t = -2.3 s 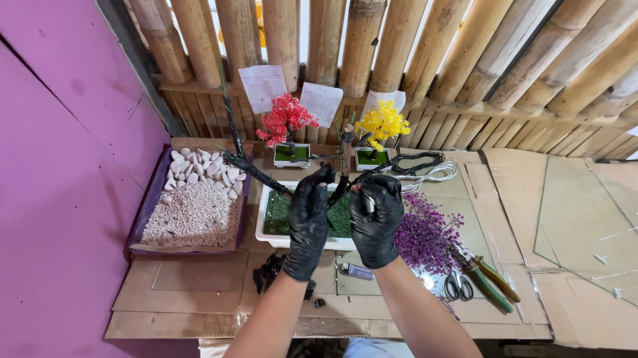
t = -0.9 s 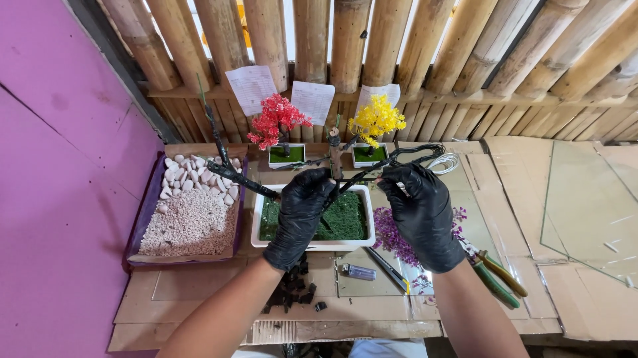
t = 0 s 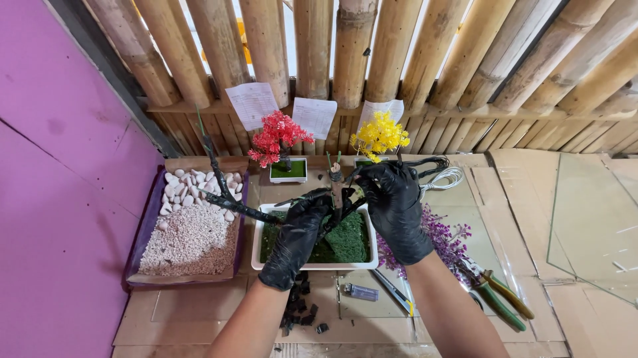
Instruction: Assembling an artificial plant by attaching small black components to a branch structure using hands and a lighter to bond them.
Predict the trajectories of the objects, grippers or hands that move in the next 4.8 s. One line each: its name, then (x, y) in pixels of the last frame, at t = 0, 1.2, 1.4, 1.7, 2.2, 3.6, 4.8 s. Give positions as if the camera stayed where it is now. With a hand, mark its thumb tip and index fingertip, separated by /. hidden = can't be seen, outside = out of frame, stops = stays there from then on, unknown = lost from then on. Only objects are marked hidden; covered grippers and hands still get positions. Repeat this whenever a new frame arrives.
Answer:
thin black wrapping strip: (345, 187) (345, 187) (344, 189) (343, 189) (335, 190) (332, 219) (329, 220)
left hand: (334, 206)/(330, 192) (325, 196)/(328, 188) (322, 196)/(324, 190) (325, 198)/(321, 191) (322, 209)/(310, 206) (331, 228)/(322, 225) (309, 229)/(312, 211)
right hand: (354, 173)/(356, 171) (340, 177)/(339, 157) (343, 174)/(341, 154) (344, 170)/(340, 149) (356, 165)/(352, 149) (335, 218)/(342, 214) (340, 213)/(347, 211)

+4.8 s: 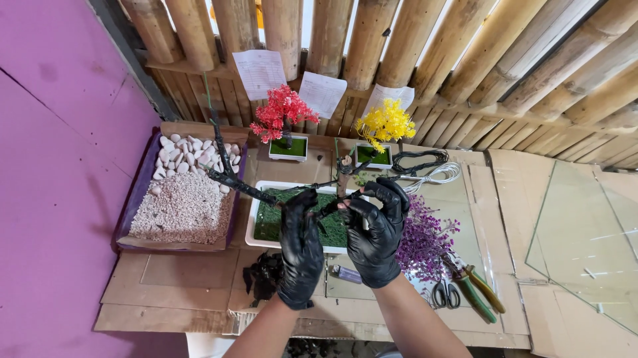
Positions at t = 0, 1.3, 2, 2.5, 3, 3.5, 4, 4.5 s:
thin black wrapping strip: (329, 207) (354, 191) (346, 178) (346, 170) (337, 175) (352, 176) (339, 202) (338, 197)
left hand: (308, 213)/(313, 196) (337, 198)/(330, 183) (340, 198)/(335, 186) (335, 189)/(333, 170) (326, 179)/(322, 173) (321, 192)/(322, 188) (331, 194)/(325, 190) (334, 201)/(331, 198)
right hand: (340, 201)/(348, 200) (369, 181)/(373, 180) (351, 168)/(353, 168) (343, 145)/(345, 145) (342, 166)/(338, 147) (375, 173)/(374, 162) (343, 206)/(350, 201) (332, 198)/(339, 191)

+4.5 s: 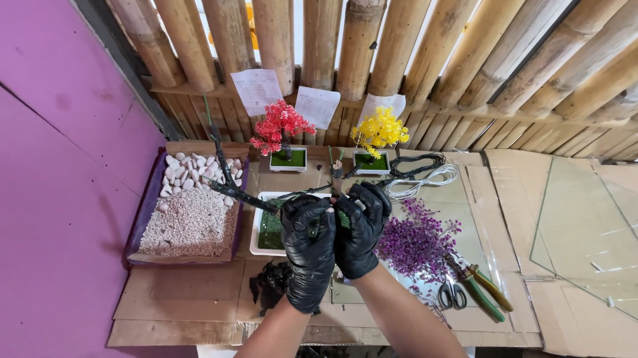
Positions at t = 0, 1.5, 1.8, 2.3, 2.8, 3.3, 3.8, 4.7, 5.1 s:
purple lighter: (341, 278) (341, 278) (341, 278) (341, 278) (347, 275) (344, 278) (372, 228) (362, 221) (373, 213)
right hand: (329, 202)/(335, 194) (346, 215)/(348, 213) (345, 211)/(349, 209) (349, 207)/(355, 207) (348, 286)/(351, 272) (339, 279)/(339, 268) (357, 227)/(361, 241) (347, 224)/(355, 218) (355, 219)/(361, 209)

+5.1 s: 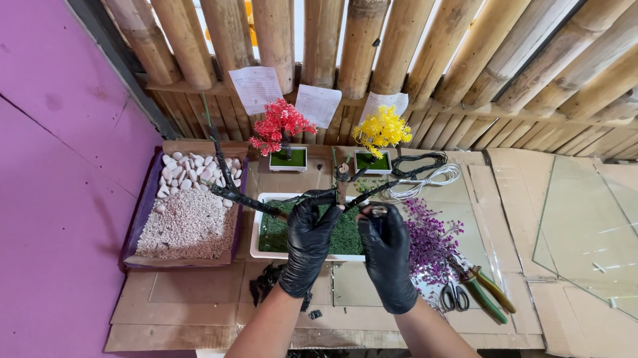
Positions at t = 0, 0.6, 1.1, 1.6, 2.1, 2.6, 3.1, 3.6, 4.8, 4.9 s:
purple lighter: (378, 216) (343, 252) (353, 250) (345, 256) (373, 310) hidden hidden hidden (358, 283) (358, 283)
left hand: (342, 205)/(335, 197) (340, 206)/(336, 201) (333, 211)/(334, 202) (300, 264)/(311, 249) unknown
right hand: (359, 221)/(365, 212) (336, 252)/(349, 225) (341, 257)/(353, 217) (345, 266)/(343, 247) (367, 313)/(376, 310) (351, 287)/(352, 273) (347, 285)/(345, 275) (352, 290)/(351, 278) (302, 277)/(300, 267) (302, 277)/(299, 269)

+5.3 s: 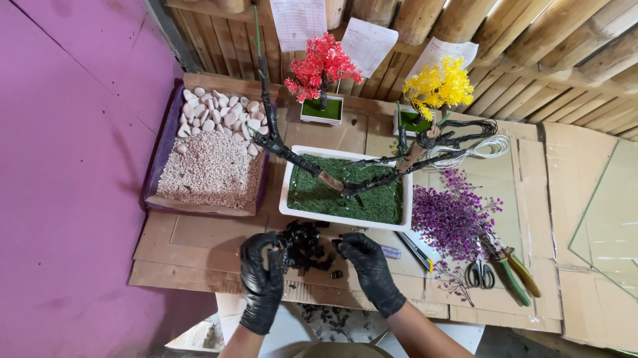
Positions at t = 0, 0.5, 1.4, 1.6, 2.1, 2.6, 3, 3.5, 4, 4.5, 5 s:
long black plastic strip: (324, 242) (377, 262) (383, 285) (379, 281) (376, 269) (365, 238) (366, 220) (365, 228) (391, 252) (446, 219) (473, 229)
left hand: (273, 248)/(275, 238) (376, 271)/(374, 253) (370, 286)/(373, 276) (365, 284)/(366, 272) (354, 274)/(357, 265) (277, 237)/(283, 233) (237, 231)/(240, 219) (215, 226)/(222, 218) (335, 252)/(323, 209) (385, 232)/(389, 226) (371, 243)/(377, 237)
right hand: (342, 250)/(341, 240) (376, 269)/(380, 267) (398, 283)/(391, 277) (395, 278)/(389, 276) (399, 261)/(388, 262) (445, 242)/(430, 239) (493, 240)/(494, 238) (510, 238)/(506, 232) (466, 221)/(455, 216) (541, 199)/(525, 194) (591, 215)/(581, 216)

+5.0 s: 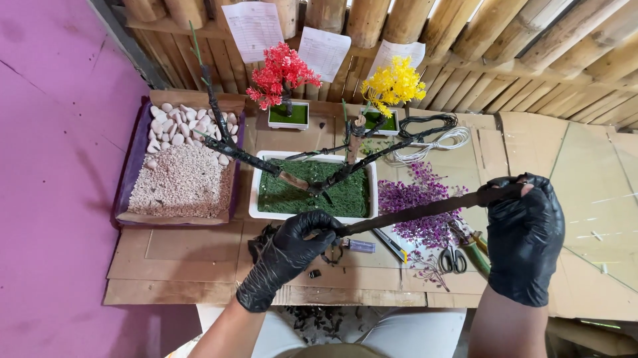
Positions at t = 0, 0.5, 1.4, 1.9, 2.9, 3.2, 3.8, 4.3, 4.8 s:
long black plastic strip: (424, 211) (370, 258) (355, 255) (353, 251) (353, 266) (356, 280) (342, 266) (347, 254) (359, 261)
left hand: (334, 234)/(338, 228) (353, 244)/(358, 231) (348, 249)/(354, 231) (345, 248)/(351, 236) (349, 257)/(353, 258) (356, 265)/(359, 269) (323, 221)/(330, 212) (301, 229)/(306, 207) (356, 253)/(359, 243)
right hand: (523, 187)/(516, 189) (363, 275)/(375, 219) (360, 256)/(353, 249) (362, 253)/(352, 247) (358, 267)/(352, 272) (364, 269)/(356, 276) (375, 236)/(372, 234) (374, 244)/(365, 243) (359, 256)/(360, 264)

